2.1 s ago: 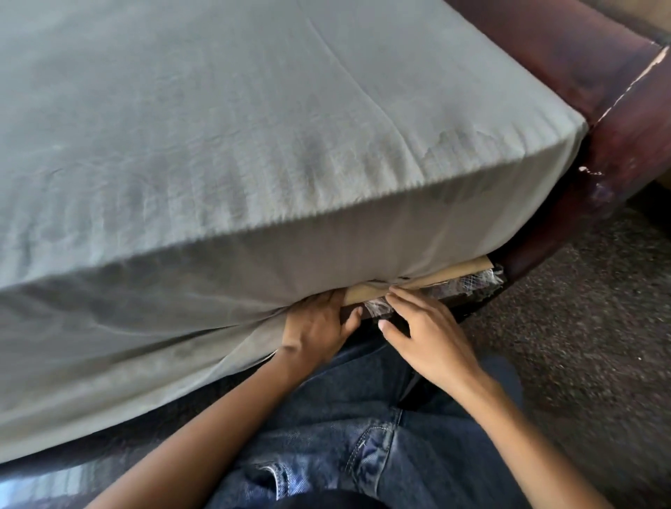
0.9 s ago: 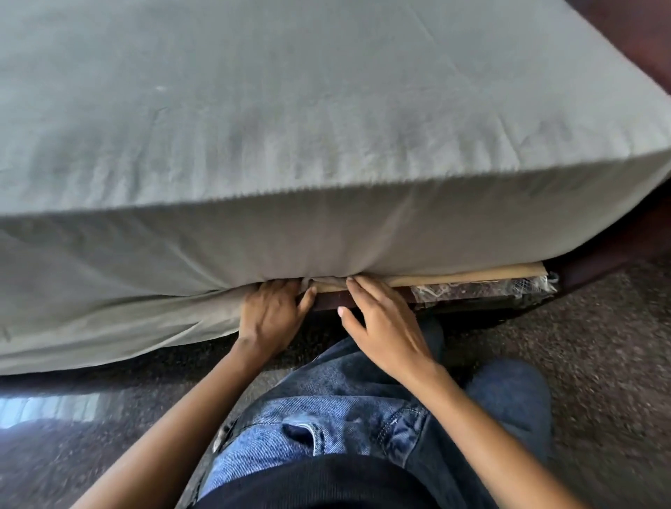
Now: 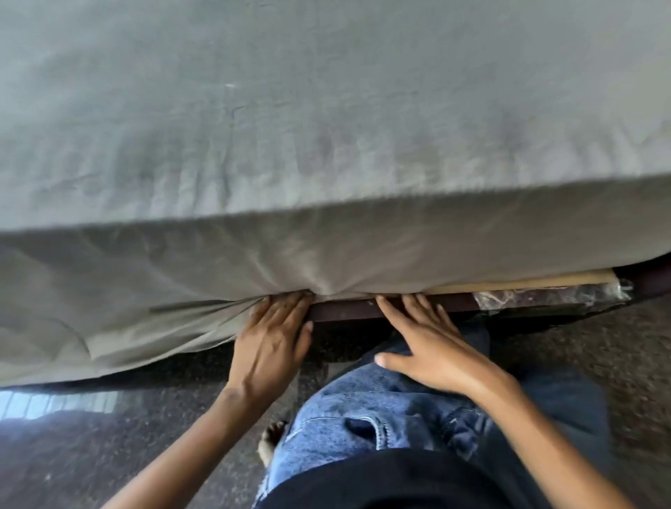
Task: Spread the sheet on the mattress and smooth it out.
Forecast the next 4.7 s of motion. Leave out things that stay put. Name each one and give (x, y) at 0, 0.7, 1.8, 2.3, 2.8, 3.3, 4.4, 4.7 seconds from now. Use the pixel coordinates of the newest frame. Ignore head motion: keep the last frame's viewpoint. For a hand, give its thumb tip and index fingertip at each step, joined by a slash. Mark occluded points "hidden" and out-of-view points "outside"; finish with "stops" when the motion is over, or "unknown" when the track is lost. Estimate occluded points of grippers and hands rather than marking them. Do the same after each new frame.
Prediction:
grey bed sheet: (315, 163) (273, 144) (256, 175) (232, 179) (171, 183) (156, 194) (138, 191) (107, 188)
left hand: (307, 323)/(304, 303) (326, 326)/(313, 305) (214, 355)/(242, 327) (163, 340)/(188, 318) (156, 342)/(185, 310) (104, 357)/(139, 343) (128, 333)/(152, 316) (49, 348)/(74, 319)
right hand: (374, 351)/(379, 291) (333, 324)/(336, 300) (403, 316)/(407, 292) (387, 314)/(405, 289) (215, 339)/(232, 321) (194, 347)/(227, 285) (164, 321)/(226, 320) (142, 343)/(185, 304)

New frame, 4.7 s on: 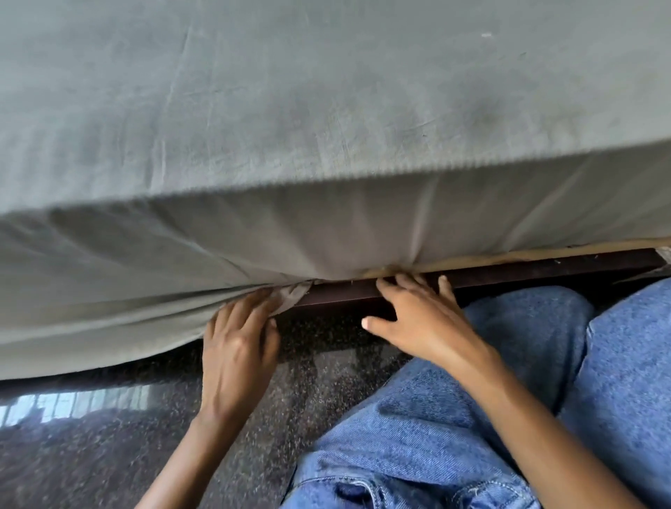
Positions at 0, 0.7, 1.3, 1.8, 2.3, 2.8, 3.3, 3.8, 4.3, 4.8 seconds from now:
grey bed sheet: (315, 157) (249, 162) (235, 164) (241, 157) (196, 175) (176, 181) (122, 190) (130, 184) (104, 199) (95, 186)
left hand: (269, 321)/(276, 293) (217, 306)/(212, 288) (221, 314)/(211, 290) (243, 328)/(243, 299) (231, 300)/(218, 312) (112, 335)/(120, 315) (99, 320)/(113, 310) (85, 329)/(101, 311) (100, 307)/(96, 327) outside
right hand: (362, 310)/(376, 274) (262, 354)/(275, 298) (277, 329)/(295, 294) (253, 330)/(271, 287) (243, 354)/(242, 297) (228, 342)/(226, 314) (120, 362)/(147, 297) (109, 324)/(142, 289) (149, 378)/(137, 304) (178, 400)/(138, 313)

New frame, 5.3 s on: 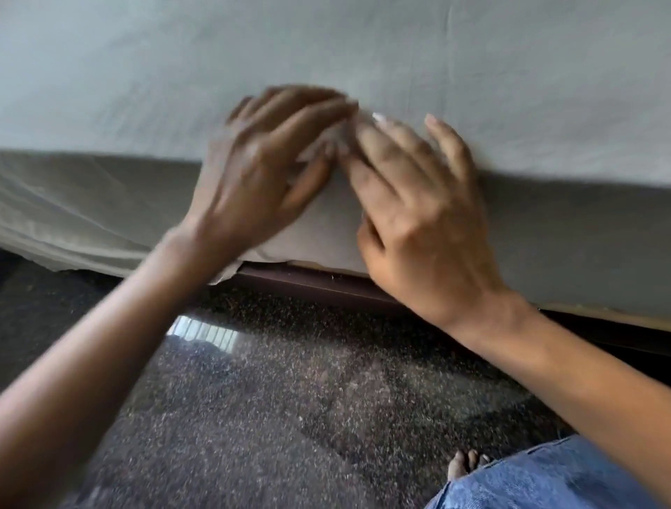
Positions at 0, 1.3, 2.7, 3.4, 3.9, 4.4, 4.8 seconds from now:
grey bed sheet: (346, 115) (313, 14) (256, 42) (124, 110) (85, 118) (76, 145) (74, 147)
left hand: (334, 133)/(350, 106) (351, 126)/(376, 93) (234, 171)/(325, 118) (31, 168)/(20, 127) outside outside outside
right hand: (373, 182)/(354, 141) (382, 235)/(353, 125) (327, 151)/(350, 45) (241, 256)/(252, 263) (197, 254)/(208, 252) (157, 256)/(171, 244) (148, 271)/(157, 261)

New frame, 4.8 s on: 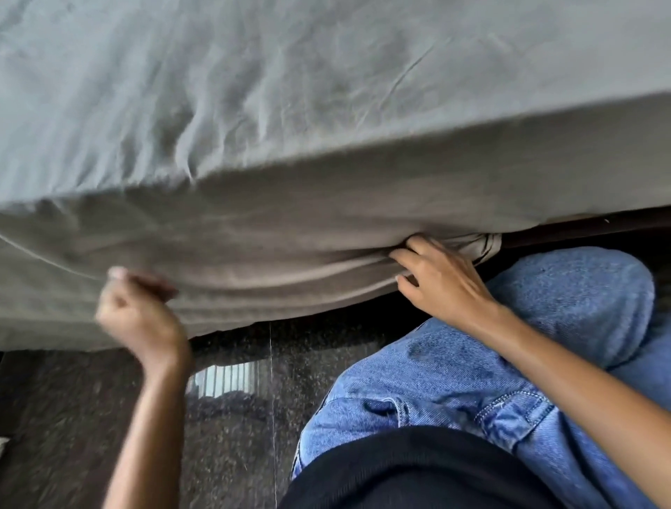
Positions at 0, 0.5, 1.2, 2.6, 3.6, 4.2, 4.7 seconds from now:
grey bed sheet: (304, 152) (321, 154) (360, 147) (326, 150) (258, 156) (226, 175) (215, 183)
left hand: (120, 270)/(164, 277) (368, 299)/(372, 275) (368, 244)/(349, 259) (376, 248)/(353, 253) (250, 280)/(249, 291) (221, 340)/(234, 327) (243, 315)/(238, 285)
right hand: (403, 281)/(404, 267) (384, 292)/(388, 251) (460, 263)/(444, 240) (431, 286)/(430, 234) (334, 306)/(329, 279) (282, 325)/(284, 263) (253, 308)/(281, 265)

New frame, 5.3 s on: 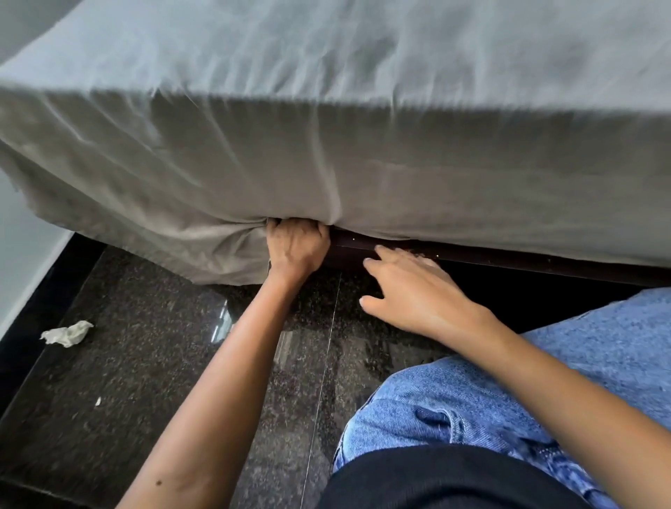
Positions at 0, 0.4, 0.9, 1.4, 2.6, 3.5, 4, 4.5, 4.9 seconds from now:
grey bed sheet: (341, 126) (349, 121) (338, 130) (318, 127) (300, 120) (291, 114) (288, 112) (303, 109) (295, 107)
left hand: (316, 229)/(306, 253) (279, 250)/(296, 234) (257, 256)/(266, 235) (255, 226)/(250, 233) (225, 235)/(226, 224) (214, 227)/(210, 235) (183, 224)/(185, 229) (183, 208)/(187, 211) (154, 223)/(146, 221)
right hand: (360, 295)/(364, 263) (336, 271)/(322, 228) (287, 269)/(282, 224) (307, 279)/(297, 248) (261, 276)/(259, 214) (287, 281)/(239, 227) (275, 291)/(236, 225) (267, 294)/(234, 225) (268, 294)/(234, 225)

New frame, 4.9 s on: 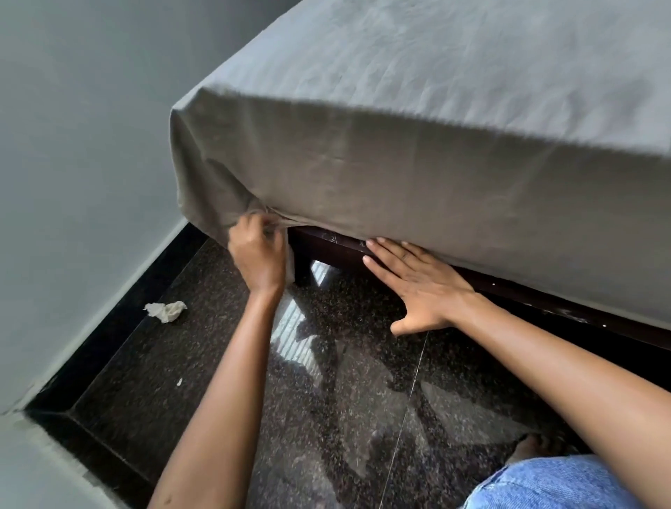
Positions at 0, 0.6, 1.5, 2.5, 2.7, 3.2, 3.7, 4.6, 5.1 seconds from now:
grey bed sheet: (446, 136) (438, 141) (434, 144) (432, 144) (431, 140) (447, 128) (432, 130) (447, 125) (445, 127)
left hand: (280, 229)/(273, 225) (287, 221)/(290, 219) (270, 232)/(273, 202) (243, 164)/(265, 170) (235, 180)/(249, 167) (216, 161)/(223, 149) (218, 75)/(254, 88) (215, 64)/(257, 85) (236, 195)/(256, 187)
right hand: (381, 323)/(362, 245) (382, 328)/(359, 251) (382, 329)/(359, 259) (382, 329)/(360, 265) (383, 328)/(360, 264) (383, 333)/(362, 268) stops

